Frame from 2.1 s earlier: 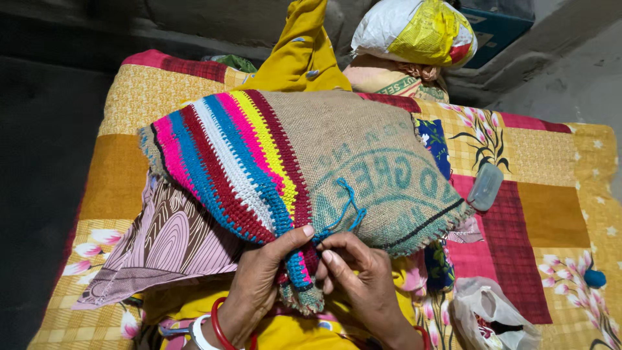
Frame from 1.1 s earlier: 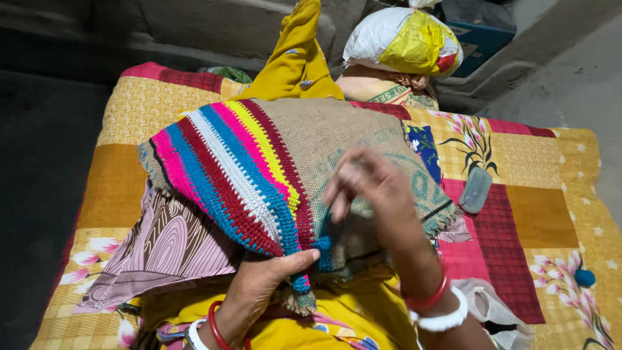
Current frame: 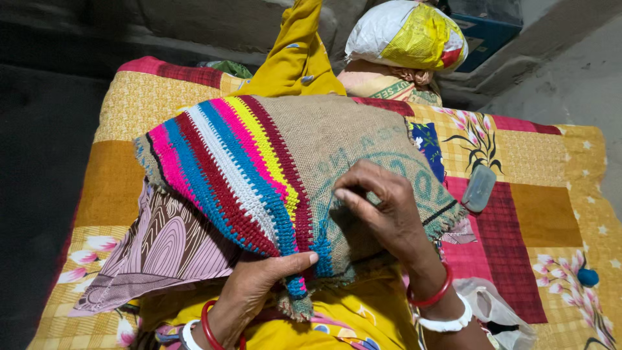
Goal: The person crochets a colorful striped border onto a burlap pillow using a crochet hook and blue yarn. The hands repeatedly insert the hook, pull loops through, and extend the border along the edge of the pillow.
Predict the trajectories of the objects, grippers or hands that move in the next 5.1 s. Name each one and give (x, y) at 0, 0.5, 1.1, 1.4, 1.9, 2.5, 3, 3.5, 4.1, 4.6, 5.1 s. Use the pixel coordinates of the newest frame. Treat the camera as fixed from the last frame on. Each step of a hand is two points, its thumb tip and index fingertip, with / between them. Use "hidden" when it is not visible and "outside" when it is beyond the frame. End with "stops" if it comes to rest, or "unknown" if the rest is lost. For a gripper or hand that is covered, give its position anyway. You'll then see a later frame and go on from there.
blue yarn strand threaded on a needle: (328, 212) (337, 192) (345, 183) (344, 191) (339, 212) (340, 212) (340, 210) (339, 210) (341, 210) (335, 214) (323, 187)
left hand: (310, 258)/(309, 237) (312, 258)/(308, 236) (312, 257)/(308, 228) (305, 239)/(304, 225) (300, 236)/(303, 225) (298, 235)/(300, 232) (297, 237)/(299, 226) (294, 235)/(302, 227) (296, 235)/(301, 231) (307, 254)/(310, 234) (313, 257)/(309, 236)
right hand: (340, 195)/(342, 193) (354, 151)/(359, 150) (368, 136)/(373, 135) (396, 138)/(393, 131) (328, 267)/(324, 265) (325, 264)/(320, 260) (328, 257)/(321, 255) (327, 254)/(323, 254) (324, 258)/(321, 252) (319, 239)/(319, 223) (356, 103)/(348, 101)

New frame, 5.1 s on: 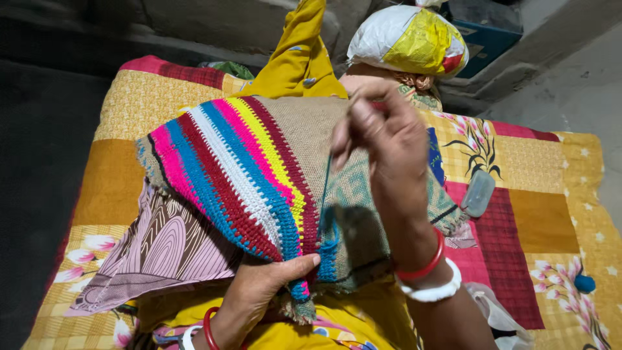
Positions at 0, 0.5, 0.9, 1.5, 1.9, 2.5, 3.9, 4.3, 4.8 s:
blue yarn strand threaded on a needle: (326, 190) (340, 190) (332, 194) (323, 198) (275, 292) (309, 314) (308, 308) (312, 297) (388, 201)
left hand: (313, 259)/(309, 239) (312, 258)/(309, 239) (310, 258)/(308, 236) (312, 258)/(310, 240) (294, 245)/(303, 239) (294, 241)/(300, 232) (300, 237)/(309, 248) (306, 245)/(307, 230) (308, 246)/(305, 224)
right hand: (361, 106)/(352, 104) (369, 155)/(354, 150) (327, 235)/(325, 224) (330, 177)/(336, 171) (314, 311)/(298, 295) (326, 265)/(320, 262) (321, 254)/(320, 251) (321, 235)/(323, 226) (474, 144)/(467, 141)

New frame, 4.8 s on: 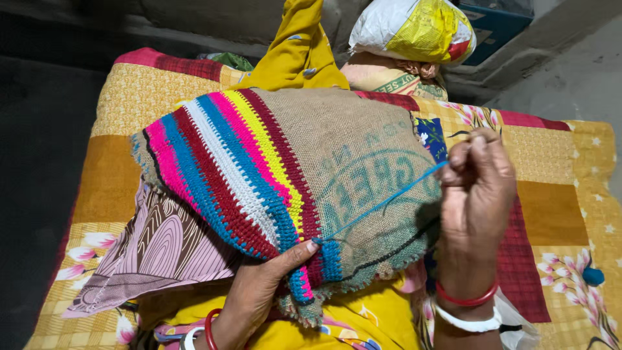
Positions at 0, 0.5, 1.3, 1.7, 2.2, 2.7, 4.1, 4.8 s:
blue yarn strand threaded on a needle: (391, 199) (426, 197) (273, 310) (278, 298) (289, 272) (299, 267) (303, 266) (304, 267)
left hand: (308, 248)/(306, 224) (307, 248)/(304, 219) (307, 248)/(306, 221) (299, 241)/(304, 246) (297, 239)/(302, 238) (299, 240)/(305, 248) (298, 242)/(306, 244) (296, 239)/(303, 241)
right hand: (480, 140)/(473, 137) (551, 153)/(542, 163) (306, 313)/(303, 300) (327, 265)/(325, 260) (324, 265)/(319, 261) (320, 265)/(317, 262) (326, 261)/(320, 256) (322, 258)/(320, 258)

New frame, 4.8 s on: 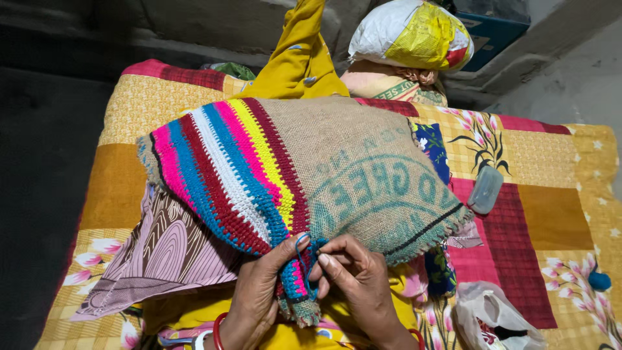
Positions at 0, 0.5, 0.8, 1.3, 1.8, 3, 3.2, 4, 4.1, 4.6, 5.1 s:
blue yarn strand threaded on a needle: (305, 267) (318, 280) (353, 216) (418, 203) (409, 203) (276, 310) (280, 292) (339, 223) (365, 207) (413, 200) (280, 307)
left hand: (297, 239)/(304, 242) (304, 248)/(302, 232) (303, 247)/(305, 229) (301, 241)/(308, 227) (305, 249)/(308, 229) (302, 241)/(313, 247) (298, 242)/(307, 250) (308, 254)/(310, 232) (311, 250)/(316, 237) (311, 251)/(313, 231) (298, 247)/(314, 245)
right hand: (322, 258)/(321, 258) (321, 235)/(321, 227) (404, 167)/(400, 166) (530, 165)/(526, 166) (509, 163)/(501, 165) (329, 256)/(322, 254) (328, 258)/(323, 258) (390, 175)/(387, 171) (429, 159)/(429, 153) (520, 168)/(519, 167) (317, 349)/(316, 343)

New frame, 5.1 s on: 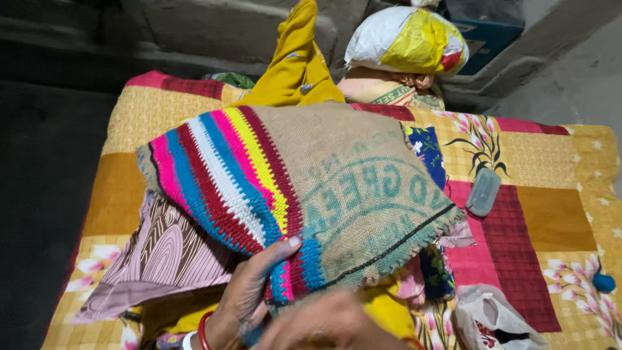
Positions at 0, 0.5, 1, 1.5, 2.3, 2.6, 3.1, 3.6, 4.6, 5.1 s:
blue yarn strand threaded on a needle: (266, 301) (278, 327) (279, 325) (283, 324) (308, 279) (369, 201) (399, 202) (288, 323) (290, 323) (289, 318)
left hand: (288, 245)/(305, 245) (289, 245)/(305, 254) (292, 247)/(310, 258) (289, 240)/(312, 264) (301, 250)/(303, 240) (299, 247)/(303, 231) (299, 249)/(308, 236) (292, 245)/(311, 261) (291, 246)/(319, 259) (290, 248)/(312, 257)
right hand: (301, 342)/(299, 337) (325, 265)/(321, 261) (324, 259)/(320, 258) (320, 257)/(317, 253) (340, 201)/(335, 199) (448, 153)/(446, 150) (499, 159)/(501, 158) (330, 262)/(324, 260) (328, 259)/(321, 256) (324, 256)/(319, 253)

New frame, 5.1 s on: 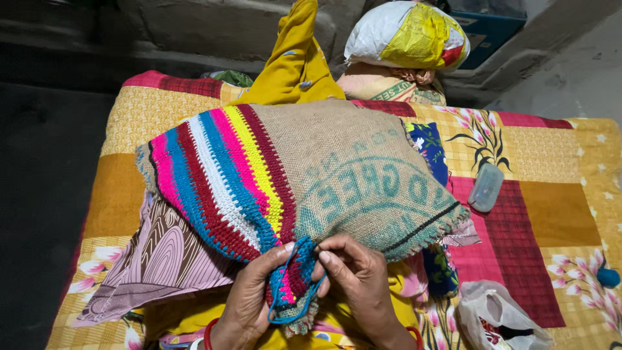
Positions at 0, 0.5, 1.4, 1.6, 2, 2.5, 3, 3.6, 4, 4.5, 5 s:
blue yarn strand threaded on a needle: (286, 319) (296, 306) (402, 204) (386, 204) (350, 229) (349, 229) (347, 229) (332, 244) (326, 211) (358, 165) (337, 199)
left hand: (286, 248)/(309, 257) (293, 254)/(305, 255) (296, 254)/(304, 235) (296, 255)/(304, 234) (295, 254)/(303, 247) (294, 253)/(304, 248) (297, 253)/(308, 250) (300, 264)/(306, 250) (301, 262)/(299, 244) (300, 262)/(296, 240) (291, 253)/(297, 234)
right hand: (321, 256)/(316, 253) (316, 235)/(315, 223) (511, 164)/(508, 162) (459, 187)/(463, 181) (326, 267)/(320, 263) (326, 263)/(319, 261) (325, 258)/(319, 256) (322, 251)/(322, 230) (358, 146)/(352, 142) (436, 70)/(432, 68) (379, 188)/(380, 182)

